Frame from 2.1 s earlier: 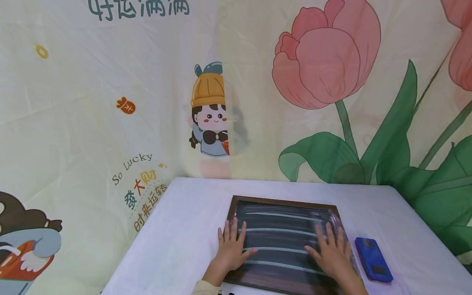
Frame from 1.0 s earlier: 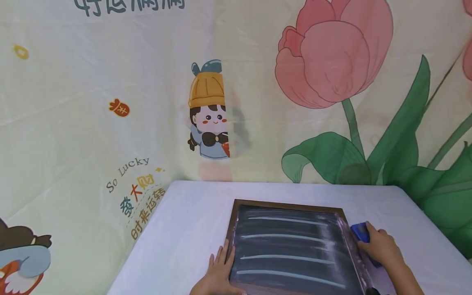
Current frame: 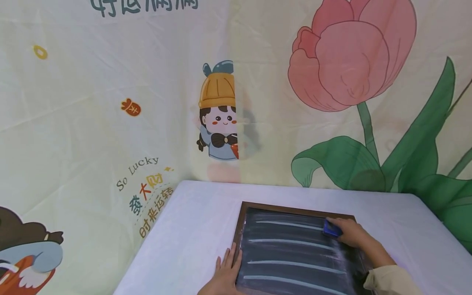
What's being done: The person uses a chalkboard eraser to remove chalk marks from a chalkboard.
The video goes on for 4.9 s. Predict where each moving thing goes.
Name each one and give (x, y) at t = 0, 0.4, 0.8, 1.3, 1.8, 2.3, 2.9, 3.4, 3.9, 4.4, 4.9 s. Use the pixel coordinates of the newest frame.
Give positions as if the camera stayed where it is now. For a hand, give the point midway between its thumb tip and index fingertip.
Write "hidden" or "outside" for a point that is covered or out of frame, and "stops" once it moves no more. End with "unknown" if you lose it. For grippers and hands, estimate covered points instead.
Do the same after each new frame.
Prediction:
blue chalkboard eraser: (336, 229) (323, 226) (293, 223) (254, 223) (269, 223) (316, 225) (328, 225) (278, 223) (254, 225) (273, 224) (331, 229)
right hand: (332, 231) (320, 228) (289, 224) (249, 224) (264, 223) (311, 226) (323, 228) (273, 225) (247, 227) (269, 226) (326, 230)

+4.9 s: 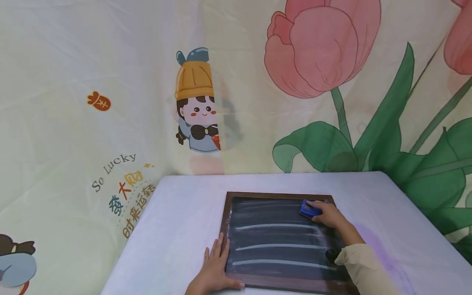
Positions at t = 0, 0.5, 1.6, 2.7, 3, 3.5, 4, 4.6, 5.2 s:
blue chalkboard eraser: (312, 211) (313, 214) (263, 225) (282, 227) (314, 230) (303, 227) (261, 225) (239, 228) (279, 227)
right hand: (308, 212) (311, 217) (258, 229) (277, 229) (310, 232) (300, 231) (256, 229) (234, 230) (275, 228)

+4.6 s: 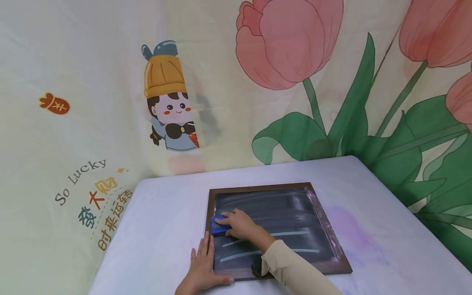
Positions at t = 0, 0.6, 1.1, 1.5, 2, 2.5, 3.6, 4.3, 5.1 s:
blue chalkboard eraser: (223, 225) (263, 219) (299, 215) (301, 221) (300, 227) (243, 236) (296, 228) (271, 229) (229, 238)
right hand: (219, 228) (259, 221) (297, 218) (299, 225) (296, 231) (238, 240) (293, 231) (267, 234) (225, 241)

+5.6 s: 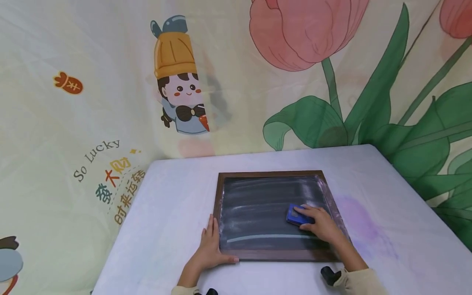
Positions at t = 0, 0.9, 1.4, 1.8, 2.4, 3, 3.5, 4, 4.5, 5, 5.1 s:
blue chalkboard eraser: (299, 216) (312, 217) (317, 236) (317, 235) (286, 235) (230, 236) (233, 236) (304, 235) (315, 235) (244, 237) (232, 238)
right hand: (297, 218) (309, 220) (314, 239) (313, 240) (280, 238) (225, 241) (230, 241) (299, 238) (309, 239) (240, 242) (230, 243)

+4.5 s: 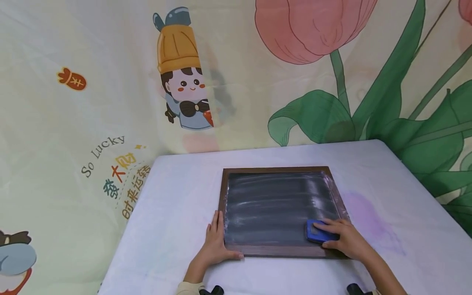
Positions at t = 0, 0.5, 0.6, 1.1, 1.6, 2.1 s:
blue chalkboard eraser: (321, 232) (249, 234) (237, 234) (238, 233) (309, 230) (322, 230)
right hand: (315, 236) (245, 238) (235, 239) (236, 237) (306, 234) (319, 234)

